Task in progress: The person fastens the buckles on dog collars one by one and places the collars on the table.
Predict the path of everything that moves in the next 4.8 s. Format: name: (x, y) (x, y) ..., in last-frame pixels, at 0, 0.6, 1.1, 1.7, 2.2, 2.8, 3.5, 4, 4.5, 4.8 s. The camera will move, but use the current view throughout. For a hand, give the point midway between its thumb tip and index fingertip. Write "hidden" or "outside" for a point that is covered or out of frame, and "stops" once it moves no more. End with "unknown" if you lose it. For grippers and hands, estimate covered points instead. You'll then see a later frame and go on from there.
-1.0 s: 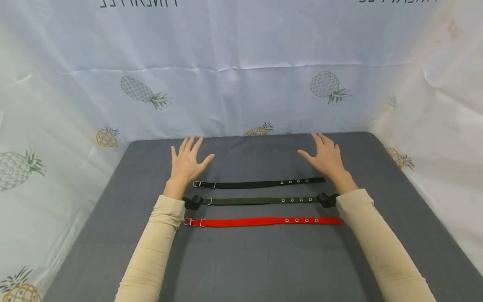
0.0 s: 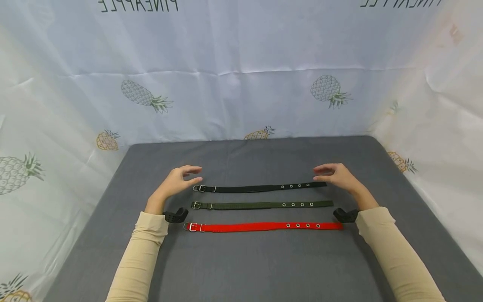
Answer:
black dog collar: (260, 189) (260, 189) (260, 189) (260, 188) (260, 181) (259, 176) (261, 167) (264, 163) (268, 176) (268, 183)
left hand: (198, 176) (200, 186) (202, 190) (202, 190) (198, 180) (193, 176) (193, 175) (199, 173) (213, 173) (219, 176)
right hand: (316, 175) (321, 181) (319, 185) (319, 187) (323, 180) (331, 172) (333, 170) (335, 164) (326, 164) (312, 167)

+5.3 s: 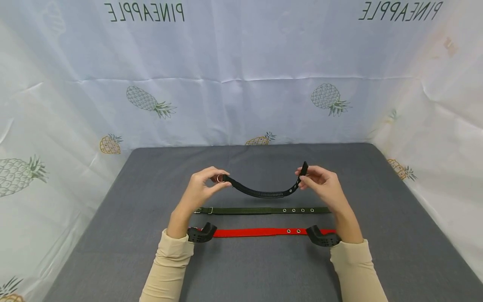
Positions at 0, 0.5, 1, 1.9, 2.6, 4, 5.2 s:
black dog collar: (266, 195) (266, 205) (265, 209) (266, 216) (267, 209) (263, 213) (261, 211)
left hand: (229, 183) (238, 190) (244, 185) (248, 178) (259, 189) stops
right hand: (301, 177) (289, 181) (283, 181) (270, 183) (271, 190) (267, 185) (263, 188)

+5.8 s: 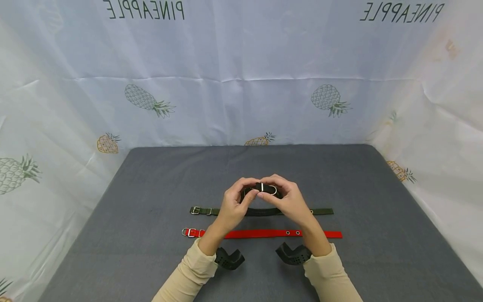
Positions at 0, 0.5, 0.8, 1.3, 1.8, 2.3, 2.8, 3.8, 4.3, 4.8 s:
left hand: (259, 189) (256, 187) (255, 185) (246, 179) (240, 177) (255, 187) (256, 190) (257, 193) stops

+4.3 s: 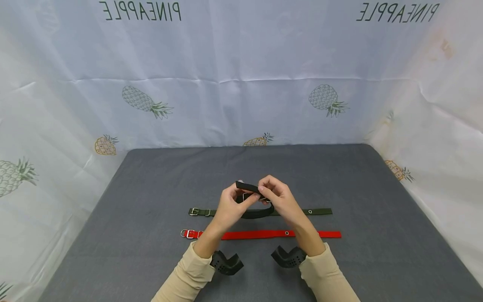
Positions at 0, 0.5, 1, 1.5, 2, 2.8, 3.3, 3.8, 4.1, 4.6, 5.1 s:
black dog collar: (255, 213) (255, 214) (255, 211) (255, 206) (255, 203) stops
left hand: (258, 196) (258, 194) (255, 188) (257, 191) (258, 192) (257, 192) (256, 192) (254, 190) (255, 190) (258, 193) (251, 187)
right hand: (259, 191) (261, 188) (271, 182) (266, 185) (268, 191) (266, 195) (265, 188) (267, 192) (267, 192) (265, 194) (272, 190)

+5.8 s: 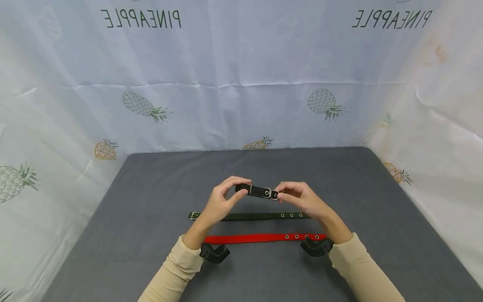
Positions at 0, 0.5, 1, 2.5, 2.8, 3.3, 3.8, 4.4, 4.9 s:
black dog collar: (257, 191) (265, 181) (278, 175) (291, 179) stops
left hand: (249, 189) (235, 185) (225, 189) (215, 193) (210, 193) (201, 199) (196, 210) (196, 218) (196, 220)
right hand: (277, 199) (281, 195) (288, 190) (297, 193) (299, 193) (314, 202) (323, 212) (323, 216) (322, 218)

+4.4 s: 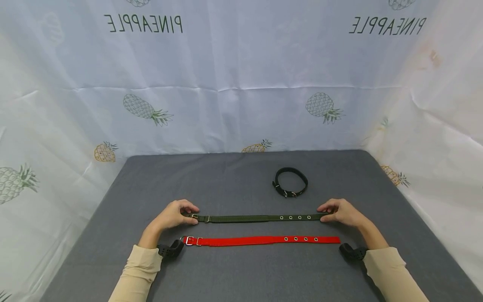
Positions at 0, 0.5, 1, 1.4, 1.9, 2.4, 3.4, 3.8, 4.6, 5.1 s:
olive green dog collar: (259, 218) (259, 218) (259, 216) (259, 207) (260, 199) (261, 191) (264, 200) (263, 208) (262, 223) (264, 226)
left hand: (196, 220) (196, 222) (195, 218) (193, 209) (190, 198) (190, 189) (216, 189) (227, 192) (243, 195) (247, 194)
right hand: (321, 218) (321, 220) (323, 217) (324, 209) (328, 198) (334, 189) (316, 180) (298, 185) (275, 194) (269, 198)

